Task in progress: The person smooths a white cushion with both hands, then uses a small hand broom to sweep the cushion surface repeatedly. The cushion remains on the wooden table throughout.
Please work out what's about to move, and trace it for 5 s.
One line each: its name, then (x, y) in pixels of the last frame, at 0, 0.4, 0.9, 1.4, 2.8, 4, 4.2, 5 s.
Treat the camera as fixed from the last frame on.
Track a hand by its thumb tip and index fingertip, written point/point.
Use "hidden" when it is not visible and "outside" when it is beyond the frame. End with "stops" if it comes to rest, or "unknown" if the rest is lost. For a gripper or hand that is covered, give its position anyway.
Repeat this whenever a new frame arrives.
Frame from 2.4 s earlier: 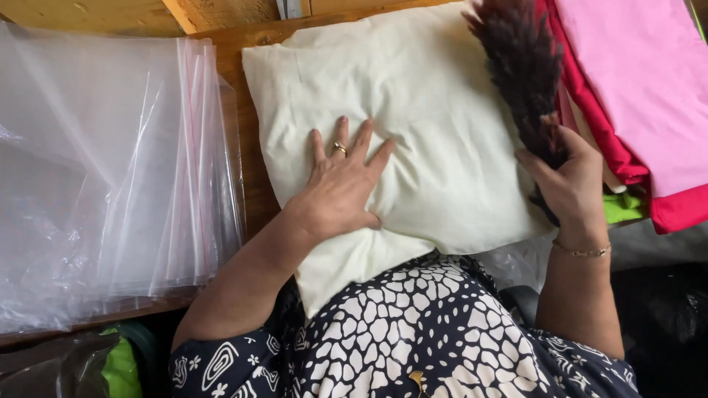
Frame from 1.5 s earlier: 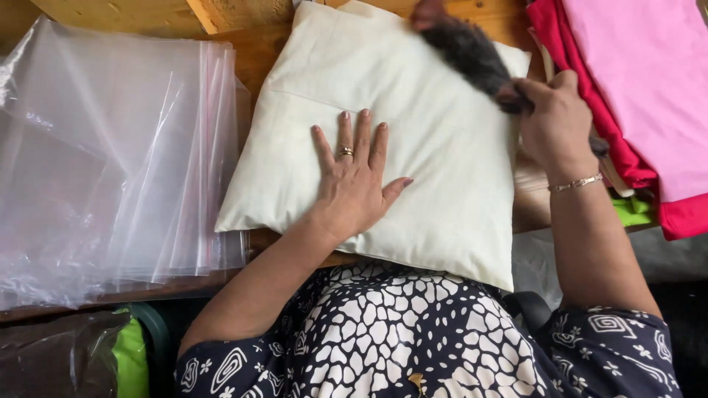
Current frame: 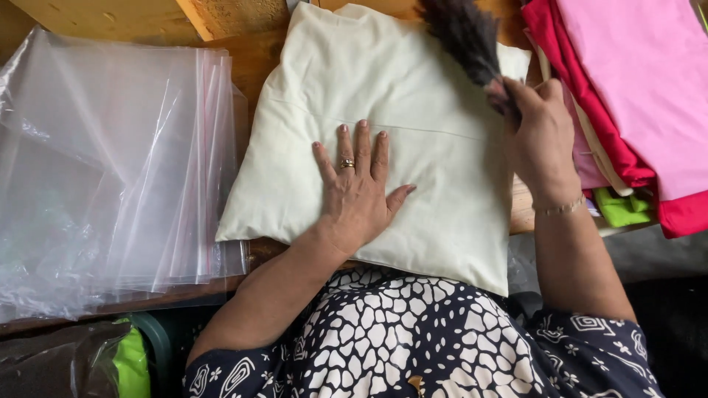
white square cushion: (378, 149) (379, 144) (397, 146) (391, 176) (389, 172) (385, 169) stops
dark feather hand broom: (478, 57) (498, 84) (470, 123) (406, 148) (383, 128) (512, 74) (393, 181) (431, 186)
left hand: (411, 186)/(381, 134) (407, 181)/(377, 132) (328, 155)/(322, 163) (367, 139)/(356, 98) (380, 143)/(365, 99) (364, 135)/(306, 80) (349, 154)/(289, 84) (373, 146)/(335, 82)
right hand: (503, 109)/(502, 81) (517, 144)/(518, 119) (499, 180)/(508, 150) (484, 180)/(467, 151) (443, 142)/(416, 118) (530, 120)/(529, 89) (431, 205)/(427, 169) (478, 219)/(475, 194)

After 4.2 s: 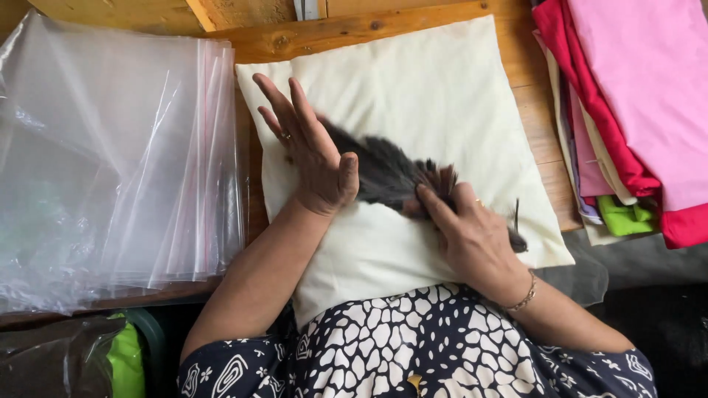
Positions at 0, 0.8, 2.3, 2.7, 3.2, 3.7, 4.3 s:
dark feather hand broom: (398, 182) (437, 188) (403, 143) (396, 136) (415, 125) (543, 115) (492, 93)
left hand: (354, 154)/(293, 79) (379, 146)/(341, 78) (377, 154)/(335, 80) (396, 164)/(423, 124) (381, 143)/(367, 87) (370, 143)/(339, 80) (363, 144)/(324, 75)
right hand: (437, 208)/(434, 171) (485, 224)/(483, 198) (452, 190)/(445, 166) (406, 205)/(413, 143) (455, 224)/(455, 184) (552, 185)/(563, 150) (520, 180)/(519, 138)

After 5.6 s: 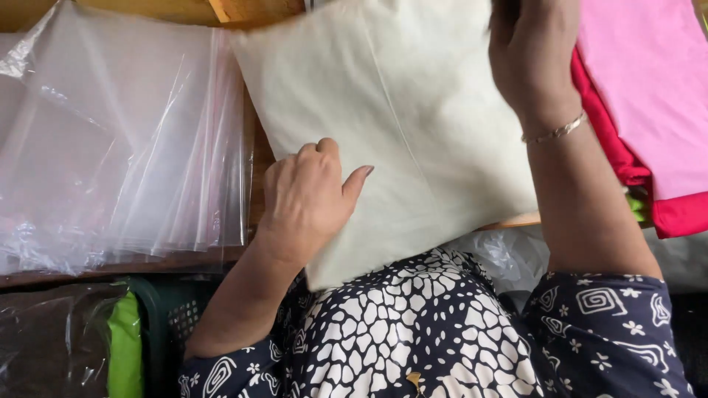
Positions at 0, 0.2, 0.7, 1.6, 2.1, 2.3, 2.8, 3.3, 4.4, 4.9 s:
white square cushion: (396, 130) (396, 134) (396, 131) (409, 131) (406, 133) (398, 147) (393, 142) (394, 141) (397, 142) (390, 150)
dark feather hand broom: (506, 13) (371, 83) (536, 91) (410, 83) (527, 92) (545, 105) (457, 79) (387, 132) (535, 79) (535, 79)
left hand: (369, 162)/(332, 169) (399, 138)/(361, 94) (421, 162)/(394, 101) (416, 181)/(397, 125) (372, 154)/(385, 155) (369, 185)/(361, 153) (423, 176)/(399, 128) (422, 183)/(402, 131) (372, 131)/(338, 90) (381, 88)/(364, 52)
right hand: (489, 19)/(492, 3) (435, 151)/(433, 120) (547, 164)/(548, 136) (471, 126)/(458, 103) (519, 147)/(532, 125) (569, 168)/(572, 141) (515, 147)/(501, 120) (471, 180)/(451, 153) (469, 139)/(498, 105) (422, 86)/(436, 50)

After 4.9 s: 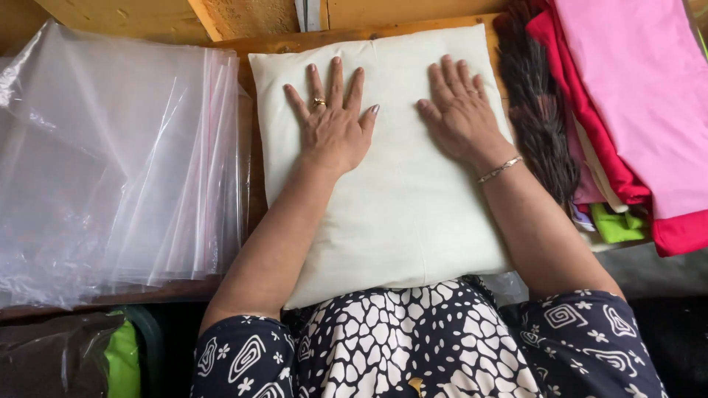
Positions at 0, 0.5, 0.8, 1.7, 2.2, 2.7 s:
white square cushion: (387, 164) (392, 163) (388, 166) (387, 157) (389, 160) (404, 116)
left hand: (377, 103)/(359, 64) (387, 119)/(363, 68) (380, 106)/(363, 68) (381, 102)/(357, 67) (345, 97)/(289, 60) (328, 42)/(308, 28)
right hand: (418, 100)/(432, 61) (354, 132)/(355, 84) (432, 77)/(446, 48) (434, 84)/(455, 44) (446, 82)/(484, 52) unknown

